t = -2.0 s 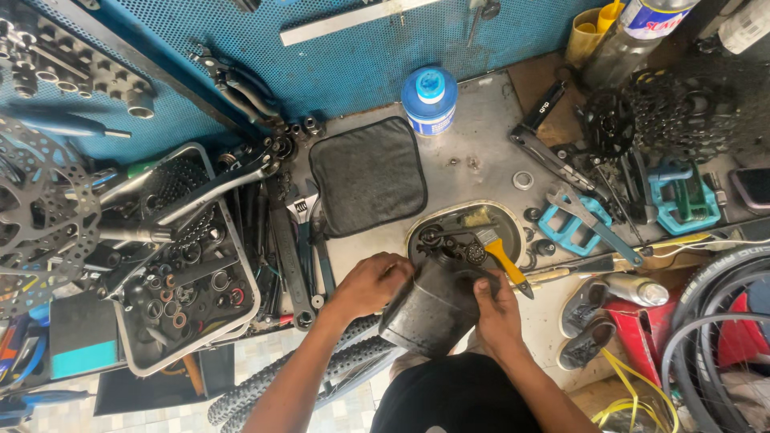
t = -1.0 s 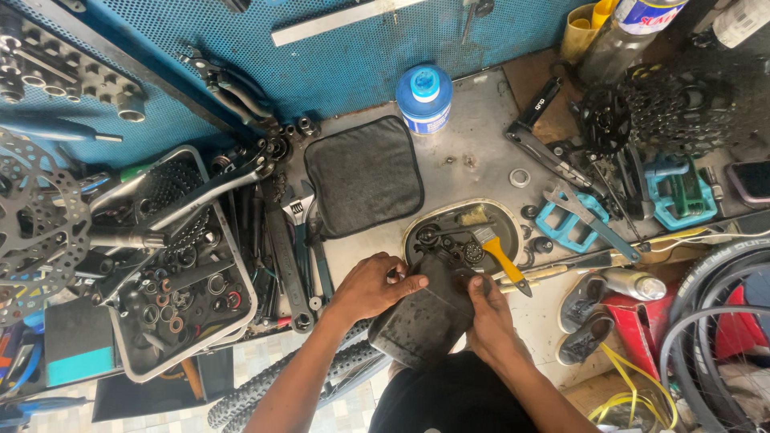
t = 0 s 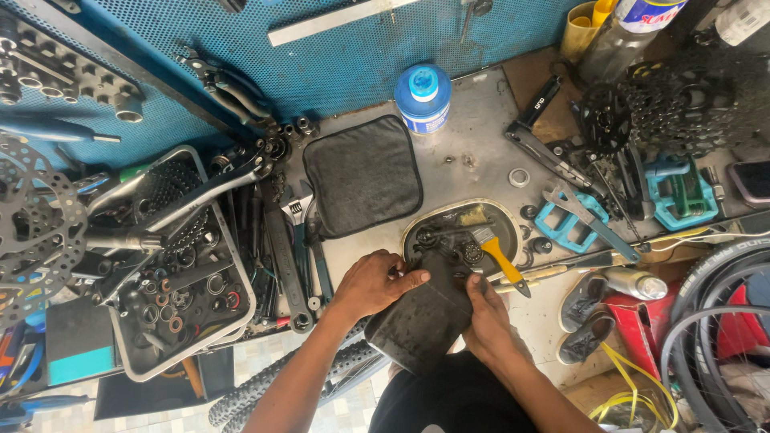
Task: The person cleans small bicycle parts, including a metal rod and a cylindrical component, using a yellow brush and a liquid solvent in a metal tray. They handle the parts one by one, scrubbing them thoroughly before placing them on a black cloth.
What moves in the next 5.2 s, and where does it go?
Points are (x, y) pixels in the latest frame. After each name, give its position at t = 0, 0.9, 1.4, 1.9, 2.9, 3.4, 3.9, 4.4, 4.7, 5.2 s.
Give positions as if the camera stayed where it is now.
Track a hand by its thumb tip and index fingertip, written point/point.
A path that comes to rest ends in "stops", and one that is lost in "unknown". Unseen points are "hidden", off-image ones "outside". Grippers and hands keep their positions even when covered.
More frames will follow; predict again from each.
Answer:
dark grey plastic jug: (422, 313) (423, 311) (423, 312) (424, 312) (424, 312) (430, 300) (471, 205) (494, 110) (484, 88) (487, 86)
small black jug cap: hidden hidden hidden hidden hidden (388, 274) (402, 206) (423, 172) (418, 172) (447, 96)
left hand: (433, 279)/(398, 286) (434, 279)/(399, 286) (435, 278)/(399, 285) (436, 278)/(400, 284) (435, 278)/(400, 284) (424, 287)/(401, 275) (437, 207)/(428, 175) (444, 175)/(448, 148) (437, 174)/(444, 154) (436, 103)/(443, 80)
right hand: (475, 276)/(458, 271) (477, 275)/(458, 269) (477, 275)/(458, 269) (477, 275)/(459, 271) (477, 276)/(457, 270) (478, 275)/(472, 262) (503, 193)/(514, 186) (507, 89)/(528, 83) (497, 68)/(519, 56) (489, 82)/(524, 58)

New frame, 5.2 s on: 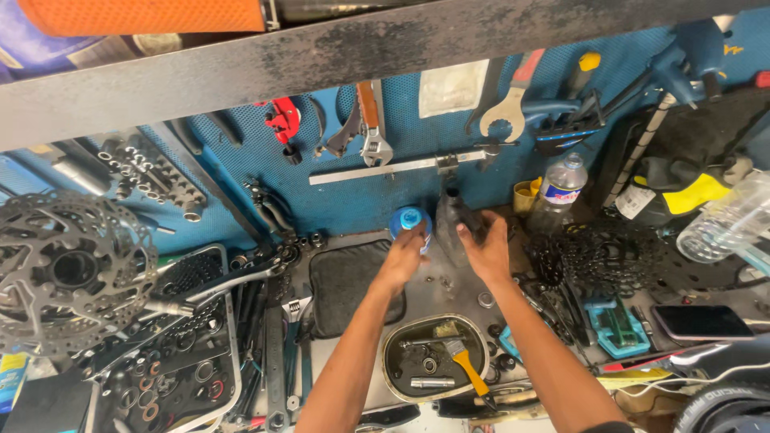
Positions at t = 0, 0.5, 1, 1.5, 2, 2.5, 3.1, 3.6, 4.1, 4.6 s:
small black jug cap: (428, 234) (450, 193) (449, 192) (452, 193) (452, 192) (453, 189) (449, 192) (458, 202) stops
yellow-handled brush: (466, 363) (466, 363) (466, 363) (466, 363) (466, 363) (466, 363) (466, 363) (468, 367) (464, 339) (485, 327)
thin metal rod: (425, 343) (425, 343) (425, 343) (425, 343) (425, 343) (425, 343) (425, 343) (445, 345) (425, 337) (406, 328)
left hand: (420, 238)/(427, 223) (461, 200)/(446, 184) (457, 203)/(451, 182) (462, 199)/(449, 184) (465, 200)/(437, 186) (465, 197)/(446, 184) (459, 203)/(444, 188) (434, 339)/(439, 327) (432, 340)/(431, 328) (415, 333)/(410, 329)
right hand: (458, 229)/(483, 216) (469, 237)/(481, 226) (467, 236)/(479, 224) (468, 237)/(480, 224) (469, 237)/(481, 223) (470, 236)/(483, 224) (468, 240)/(481, 227) (478, 385)/(493, 354) (473, 353)/(479, 338) (460, 322)/(461, 332)

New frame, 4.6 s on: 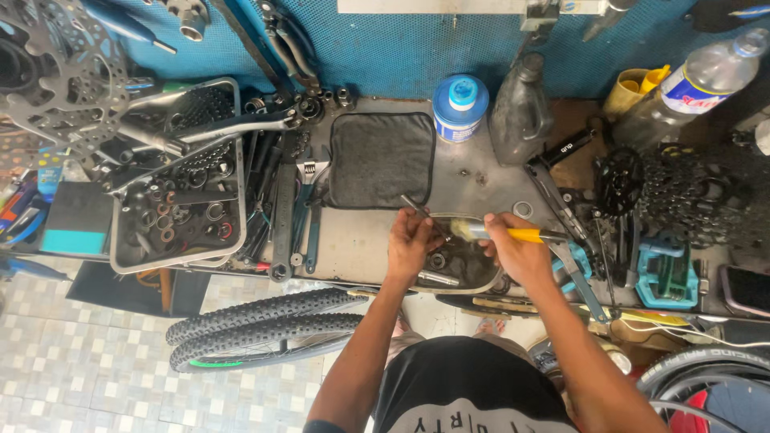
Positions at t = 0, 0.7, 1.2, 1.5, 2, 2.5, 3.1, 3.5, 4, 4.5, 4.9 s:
yellow-handled brush: (511, 233) (490, 245) (500, 258) (509, 250) (503, 255) (524, 251) (504, 255) (527, 251) (523, 250) (521, 258) (521, 258)
thin metal rod: (421, 213) (430, 208) (424, 217) (435, 219) (435, 219) (455, 231) (444, 247) (440, 253) hidden hidden hidden
left hand: (430, 220)/(425, 214) (434, 217)/(430, 211) (434, 219)/(432, 201) (442, 224)/(439, 199) (437, 226)/(436, 202) (451, 238)/(451, 218) (447, 255)/(448, 241) (449, 255)/(448, 244) (449, 251)/(446, 241) (448, 248)/(444, 238) (446, 254)/(445, 246)
right hand: (484, 221)/(481, 230) (474, 231)/(471, 241) (480, 255)/(489, 247) (482, 239)/(485, 252) (480, 245)/(485, 256) (498, 237)/(494, 245) (489, 240)/(487, 245) (501, 236)/(498, 237) (500, 234)/(498, 251) (495, 237)/(494, 255) (503, 242)/(507, 255)

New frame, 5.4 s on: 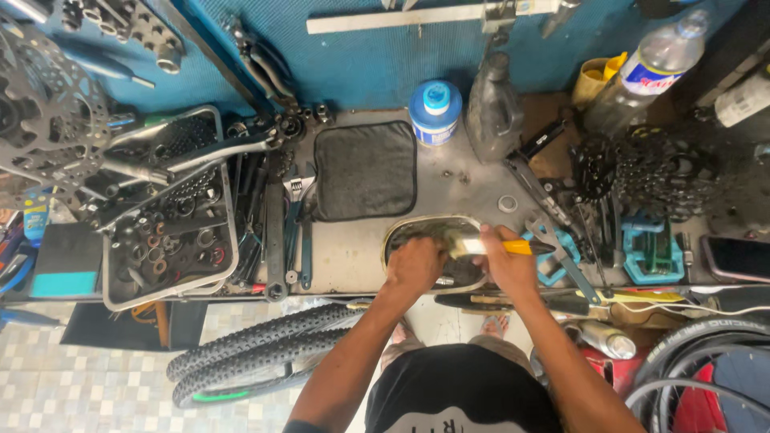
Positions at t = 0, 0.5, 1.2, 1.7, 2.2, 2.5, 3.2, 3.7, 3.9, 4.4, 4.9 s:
yellow-handled brush: (503, 247) (511, 248) (539, 268) (492, 253) (478, 268) (484, 268) (497, 241) (503, 229) (507, 236) (517, 245) (495, 253)
thin metal rod: hidden hidden (441, 209) (443, 209) (455, 219) (460, 213) (452, 213) (458, 219) (461, 229) (458, 221) (438, 222)
left hand: (445, 258)/(442, 253) (438, 240)/(430, 228) (429, 218)/(434, 208) (435, 217)/(434, 210) (470, 237)/(453, 219) (471, 221)/(460, 217) (452, 227)/(454, 220) (470, 251)/(458, 219) (466, 249)/(459, 234) (464, 247)/(462, 236) (436, 236)/(443, 229)
right hand: (490, 230)/(485, 243) (495, 247)/(493, 233) (526, 258)/(522, 256) (489, 262)/(480, 244) (496, 285)/(466, 270) (501, 291)/(476, 277) (488, 248)/(491, 239) (492, 220)/(496, 235) (498, 227)/(501, 238) (501, 240)/(506, 249) (479, 260)/(480, 243)

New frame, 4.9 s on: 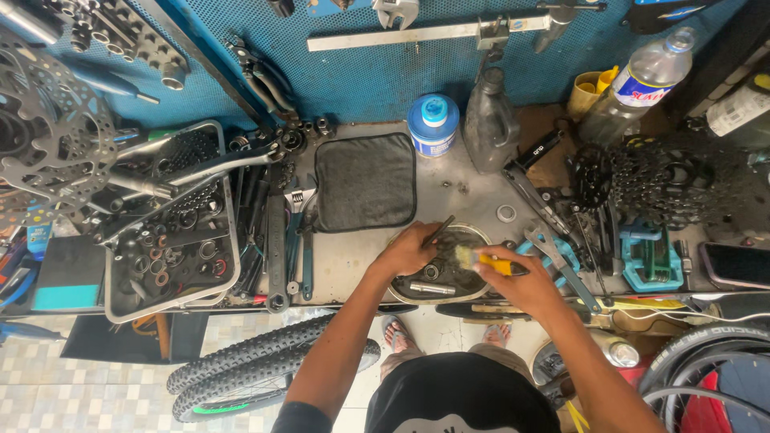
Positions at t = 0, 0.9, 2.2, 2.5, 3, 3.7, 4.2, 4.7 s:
yellow-handled brush: (493, 263) (495, 254) (482, 273) (515, 248) (499, 258) (489, 253) (493, 265) (500, 264)
thin metal rod: (437, 233) (430, 249) hidden hidden hidden hidden hidden (418, 234)
left hand: (434, 247)/(441, 240) (428, 250)/(430, 245) (430, 252)/(432, 252) (420, 250)/(419, 250) (425, 256)/(428, 243) (434, 251)/(435, 247) (431, 247)/(432, 247) (420, 227)/(428, 227)
right hand: (477, 270)/(478, 254) (474, 245)/(474, 245) (467, 264)/(469, 250) (504, 236)/(496, 246) (482, 253)/(484, 256) (481, 243)/(479, 253) (477, 252)/(477, 258) (481, 263)/(482, 252)

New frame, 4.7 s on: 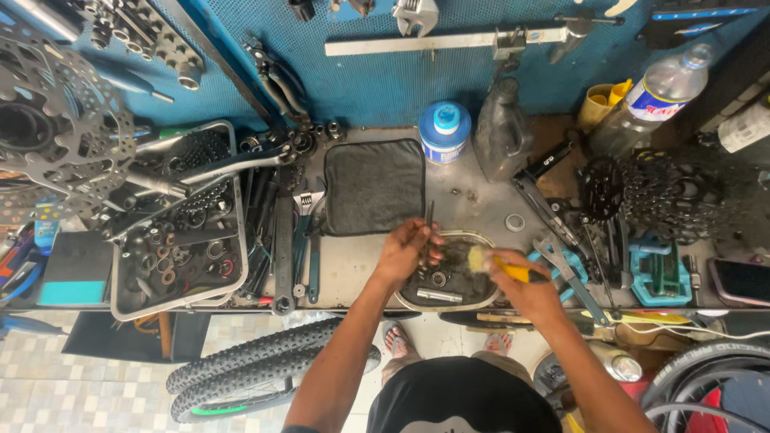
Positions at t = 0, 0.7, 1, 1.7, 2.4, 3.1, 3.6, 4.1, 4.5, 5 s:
yellow-handled brush: (508, 268) (505, 254) (491, 264) (504, 262) (514, 267) (504, 272) (510, 269) (490, 280) (505, 279) (503, 281)
thin metal rod: (426, 236) (445, 221) (441, 219) (439, 220) (437, 228) (441, 226) (435, 228) (439, 221) (435, 225) (430, 222)
left hand: (428, 229)/(435, 229) (440, 229)/(443, 218) (443, 225)/(437, 218) (447, 236)/(435, 204) (439, 237)/(432, 209) (446, 239)/(445, 216) (435, 234)/(436, 213) (447, 240)/(437, 214) (443, 241)/(440, 222) (445, 240)/(441, 224)
right hand: (489, 268)/(490, 256) (486, 241)/(481, 253) (479, 252)/(481, 264) (494, 250)/(487, 260) (489, 260)/(491, 260) (485, 269)/(480, 259) (490, 271)/(486, 259) (475, 273)/(472, 262) (483, 275)/(480, 263) (492, 282)/(490, 269)

